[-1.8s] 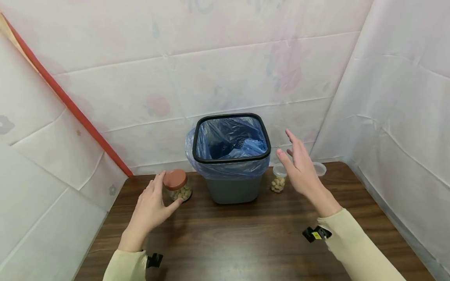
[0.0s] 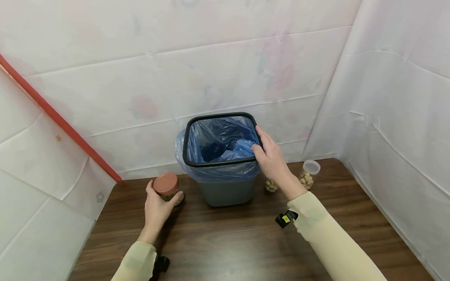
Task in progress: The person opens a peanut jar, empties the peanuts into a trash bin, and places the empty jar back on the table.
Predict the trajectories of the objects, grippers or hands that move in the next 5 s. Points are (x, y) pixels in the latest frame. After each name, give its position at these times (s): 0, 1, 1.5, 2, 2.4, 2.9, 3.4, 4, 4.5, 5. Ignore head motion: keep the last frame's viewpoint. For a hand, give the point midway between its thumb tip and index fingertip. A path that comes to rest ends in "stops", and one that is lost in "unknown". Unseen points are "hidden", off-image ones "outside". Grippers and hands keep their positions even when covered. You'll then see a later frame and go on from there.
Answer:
wide clear peanut jar: (169, 193) (166, 196) (168, 202) (182, 213) (200, 221) (215, 225) (229, 228) (232, 231) stops
reddish-brown jar lid: (165, 183) (161, 185) (165, 190) (179, 202) (198, 208) (215, 213) (230, 217) (237, 221) (239, 223) (240, 223)
left hand: (159, 187) (161, 191) (163, 196) (178, 208) (197, 214) (213, 217) (226, 223) (230, 226) stops
right hand: (249, 134) (250, 136) (251, 135) (251, 136) (257, 140) (261, 178) (241, 206) (231, 215) (229, 220) (228, 222)

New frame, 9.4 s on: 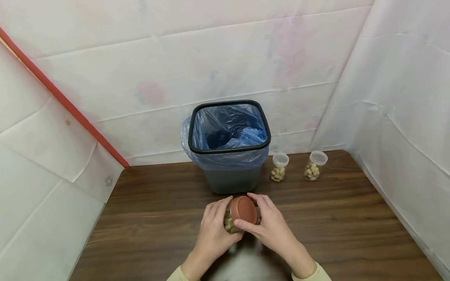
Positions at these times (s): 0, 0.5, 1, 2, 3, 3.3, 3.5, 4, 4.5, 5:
right hand: (235, 208) (234, 208) (233, 208) (234, 216) (235, 217) (234, 213) (236, 209) (239, 206) (237, 207) (236, 210)

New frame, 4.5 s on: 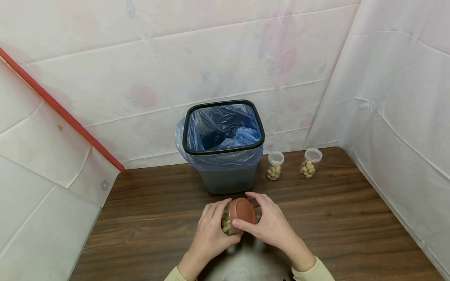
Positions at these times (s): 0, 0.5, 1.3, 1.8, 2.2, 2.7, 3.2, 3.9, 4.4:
right hand: (234, 207) (233, 210) (232, 212) (232, 215) (232, 217) (232, 218) (232, 218) (234, 206) (240, 202)

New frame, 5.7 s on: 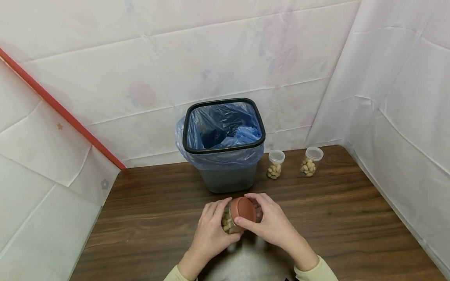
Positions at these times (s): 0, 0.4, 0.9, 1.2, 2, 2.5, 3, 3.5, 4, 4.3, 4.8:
wide clear peanut jar: (233, 218) (233, 218) (233, 218) (233, 218) (233, 219) (233, 219) (233, 219) (232, 218) (227, 211) (219, 205) (214, 203)
reddish-brown jar lid: (243, 212) (243, 212) (243, 212) (244, 213) (244, 214) (244, 214) (244, 214) (248, 212) (258, 202) (259, 204) (256, 208)
left hand: (231, 217) (231, 217) (231, 217) (231, 217) (231, 218) (231, 218) (232, 218) (230, 217) (223, 210) (215, 206) (210, 203)
right hand: (234, 209) (234, 209) (233, 210) (232, 211) (234, 214) (235, 215) (235, 217) (239, 214) (248, 202) (247, 202) (247, 208)

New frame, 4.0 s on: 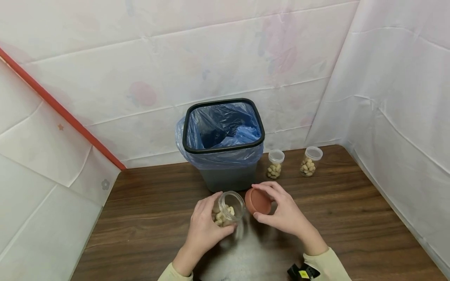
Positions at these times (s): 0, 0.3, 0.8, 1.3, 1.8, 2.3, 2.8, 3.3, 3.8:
wide clear peanut jar: (227, 211) (219, 205) (214, 202) (214, 202) (214, 203) (211, 202) (200, 196) (184, 187) (168, 169)
left hand: (223, 210) (215, 205) (210, 203) (210, 202) (210, 203) (207, 201) (197, 197) (181, 187) (165, 168)
right hand: (247, 201) (247, 202) (247, 208) (245, 207) (244, 208) (249, 197) (263, 160) (257, 127) (246, 123)

